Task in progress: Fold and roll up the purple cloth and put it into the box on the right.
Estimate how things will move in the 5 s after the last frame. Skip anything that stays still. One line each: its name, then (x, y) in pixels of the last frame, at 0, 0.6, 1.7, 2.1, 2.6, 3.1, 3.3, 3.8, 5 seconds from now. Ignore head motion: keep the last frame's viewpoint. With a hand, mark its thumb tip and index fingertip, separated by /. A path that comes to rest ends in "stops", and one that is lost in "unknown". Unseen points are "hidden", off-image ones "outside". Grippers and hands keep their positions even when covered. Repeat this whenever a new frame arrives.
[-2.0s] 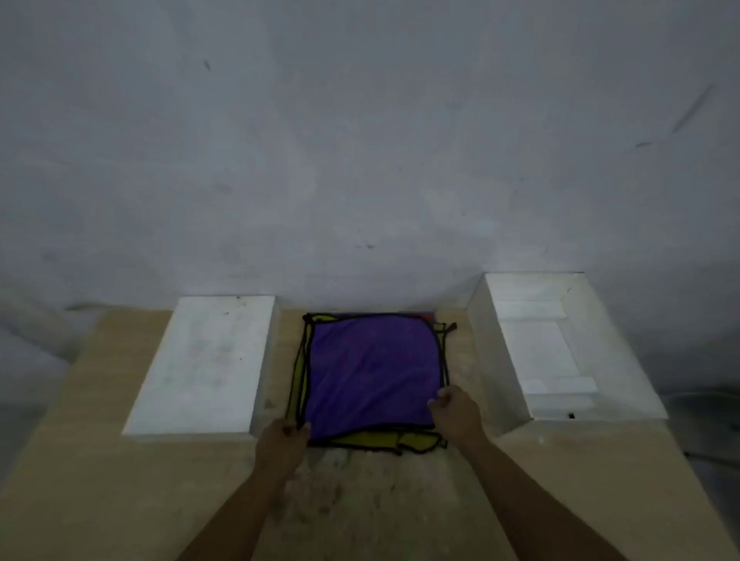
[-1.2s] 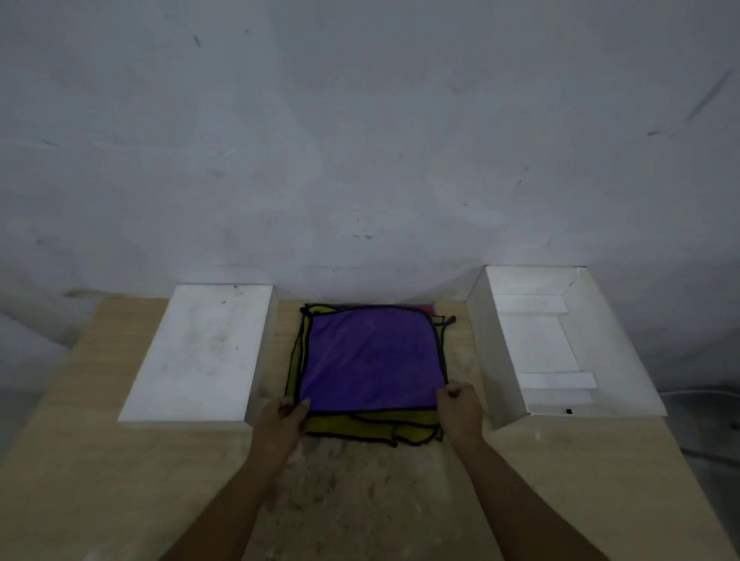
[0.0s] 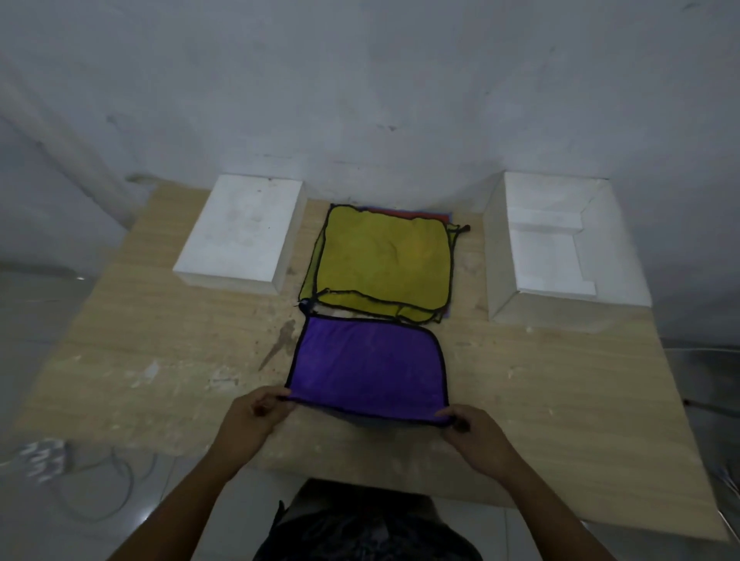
purple cloth with grey back: (368, 370) (366, 351) (363, 376) (361, 392) (362, 373) (363, 370) (366, 368) (356, 369) (333, 364)
left hand: (290, 407)/(294, 396) (303, 324)/(302, 323) (288, 378)/(279, 370) (289, 384)/(292, 377) (295, 358)/(298, 354) (294, 346)/(289, 346) (348, 350)/(347, 344) (407, 357)/(414, 370) (379, 350)/(383, 360)
right hand: (439, 433)/(432, 421) (432, 328)/(436, 330) (449, 409)/(448, 409) (436, 453)/(429, 424) (436, 387)/(436, 391) (439, 369)/(446, 383) (428, 375)/(443, 390) (420, 372)/(418, 377) (400, 375)/(406, 375)

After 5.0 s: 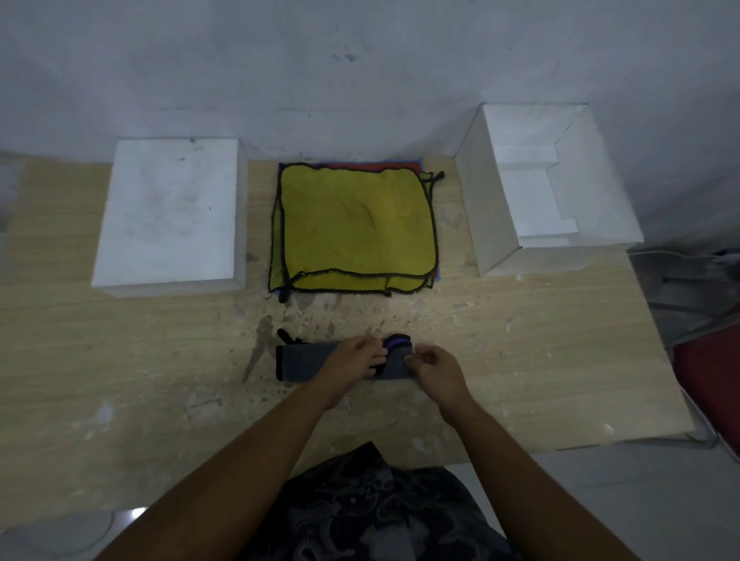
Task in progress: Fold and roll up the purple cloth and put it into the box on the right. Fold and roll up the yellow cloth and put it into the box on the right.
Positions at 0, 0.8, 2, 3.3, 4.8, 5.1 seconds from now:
purple cloth with grey back: (330, 360) (340, 362) (289, 365) (542, 212) (500, 177) (500, 177)
left hand: (380, 336)/(383, 343) (331, 358)/(322, 351) (274, 353)/(267, 354) (537, 201)/(527, 206) (497, 173)/(489, 169) (457, 224)/(453, 218)
right hand: (406, 356)/(411, 354) (372, 355)/(372, 355) (296, 357)/(311, 365) (560, 214)/(560, 203) (530, 157)/(533, 153) (533, 176)/(536, 166)

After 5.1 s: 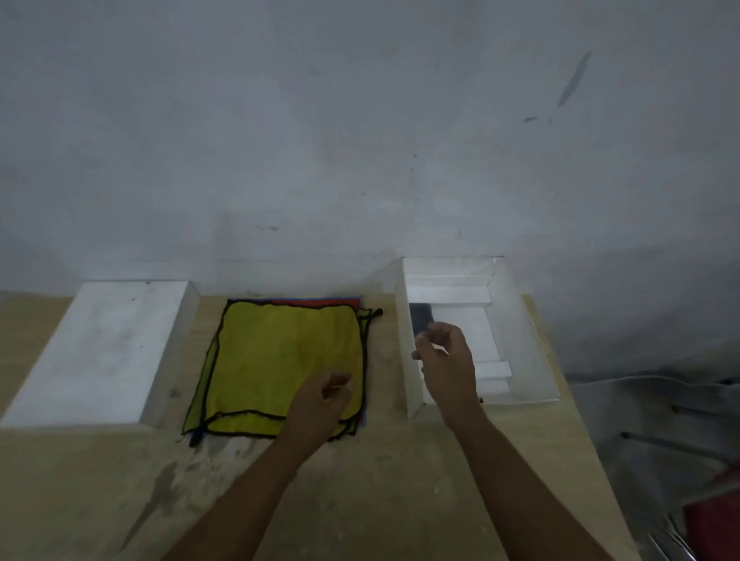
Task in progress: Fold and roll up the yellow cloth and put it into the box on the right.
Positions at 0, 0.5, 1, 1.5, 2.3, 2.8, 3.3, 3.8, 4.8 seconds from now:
yellow cloth with grey back: (287, 360) (287, 360) (285, 362) (286, 360) (268, 403) (266, 432) (252, 512) (256, 496) (271, 465)
left hand: (350, 382)/(352, 373) (219, 457)/(217, 446) (207, 418)/(195, 417) (213, 402)/(210, 408) (163, 454)/(166, 461) (137, 490)/(148, 492) outside (132, 523)/(143, 508) (181, 487)/(155, 509)
right hand: (422, 338)/(426, 327) (341, 422)/(337, 421) (340, 413)/(359, 417) (355, 404)/(360, 409) (341, 472)/(336, 461) (356, 514)/(348, 496) outside (353, 527)/(346, 536) (344, 502)/(356, 511)

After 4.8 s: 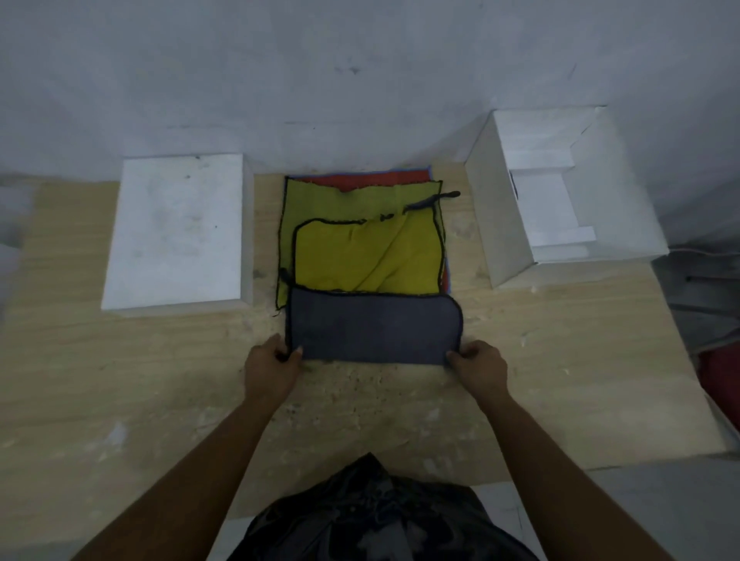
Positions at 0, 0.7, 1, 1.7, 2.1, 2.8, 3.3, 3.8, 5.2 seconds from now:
yellow cloth with grey back: (373, 327) (374, 408) (374, 418) (373, 390) (373, 387) (337, 388) (334, 388) (317, 389) (301, 390)
left hand: (297, 348)/(283, 365) (273, 422)/(277, 418) (281, 447)/(282, 416) (277, 380)/(272, 374) (318, 370)/(317, 363) (411, 356)/(414, 368) (388, 354)/(394, 369) (385, 369)/(379, 370) (304, 374)/(286, 368)
right hand: (448, 353)/(458, 360) (469, 413)/(461, 408) (471, 424)/(464, 415) (466, 365)/(468, 376) (445, 374)/(460, 379) (399, 393)/(403, 373) (420, 377)/(422, 371) (401, 379)/(402, 359) (331, 379)/(332, 370)

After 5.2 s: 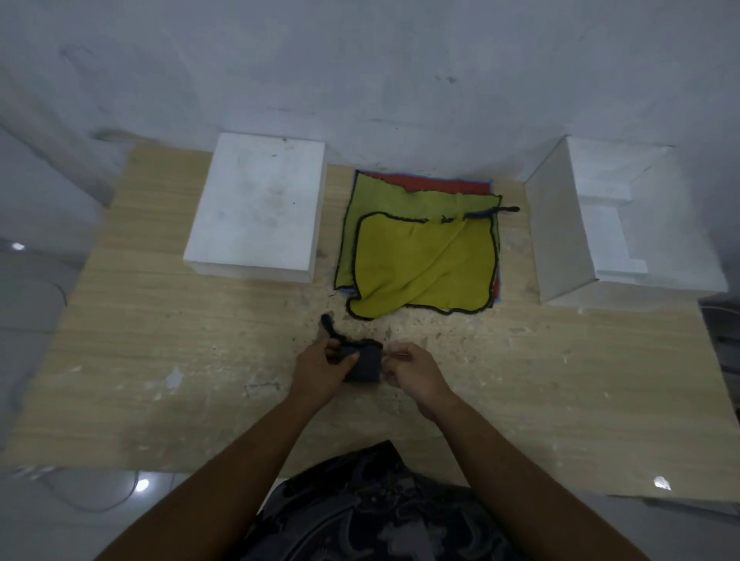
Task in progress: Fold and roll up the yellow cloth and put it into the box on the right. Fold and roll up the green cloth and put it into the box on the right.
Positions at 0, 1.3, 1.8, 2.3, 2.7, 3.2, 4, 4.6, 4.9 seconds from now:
yellow cloth with grey back: (361, 361) (514, 277) (674, 214) (595, 226) (570, 233) (582, 236) stops
yellow cloth with frayed black trim: (423, 264) (423, 264) (423, 264) (423, 264) (423, 264) (423, 264) (429, 263) (432, 271) (430, 306)
left hand: (357, 350)/(338, 343) (488, 273)/(462, 243) (619, 213)/(591, 203) (596, 210)/(579, 211) (594, 213)/(589, 212) (578, 223)/(570, 223) (372, 316)/(371, 314) (357, 313)/(369, 304) (357, 346)/(357, 333)
right hand: (382, 359)/(384, 351) (506, 286)/(509, 266) (655, 219)/(664, 193) (583, 221)/(584, 209) (556, 232)/(572, 233) (594, 213)/(602, 214) (481, 298)/(495, 298) (510, 318)/(510, 309) (517, 367)/(507, 362)

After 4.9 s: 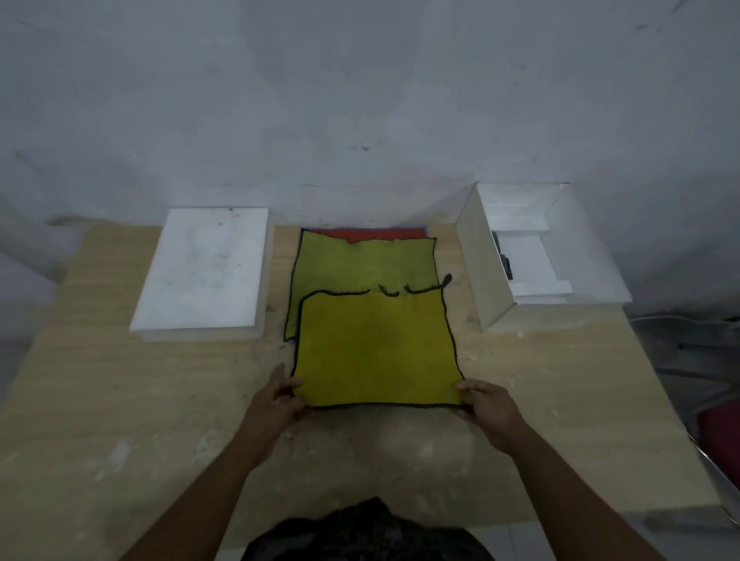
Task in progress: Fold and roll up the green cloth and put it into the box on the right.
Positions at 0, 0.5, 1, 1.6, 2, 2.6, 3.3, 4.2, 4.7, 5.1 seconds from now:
yellow cloth with frayed black trim: (376, 348) (388, 411) (390, 388) (384, 379) (384, 380) (383, 381) (390, 407) (383, 393) (377, 391) (363, 396)
left hand: (305, 397)/(305, 385) (310, 464)/(309, 471) (309, 424)/(311, 412) (312, 365)/(302, 364) (320, 400)/(312, 410) (298, 409)/(297, 405) (307, 425)/(312, 415) (305, 392)/(293, 394) (410, 378)/(408, 377) (420, 357)/(437, 376)
right hand: (465, 398)/(454, 394) (488, 478)/(470, 464) (475, 400)/(469, 396) (454, 350)/(458, 349) (458, 388)/(472, 401) (477, 397)/(478, 398) (477, 410)/(474, 408) (462, 378)/(477, 381) (446, 371)/(450, 376) (434, 372)/(427, 377)

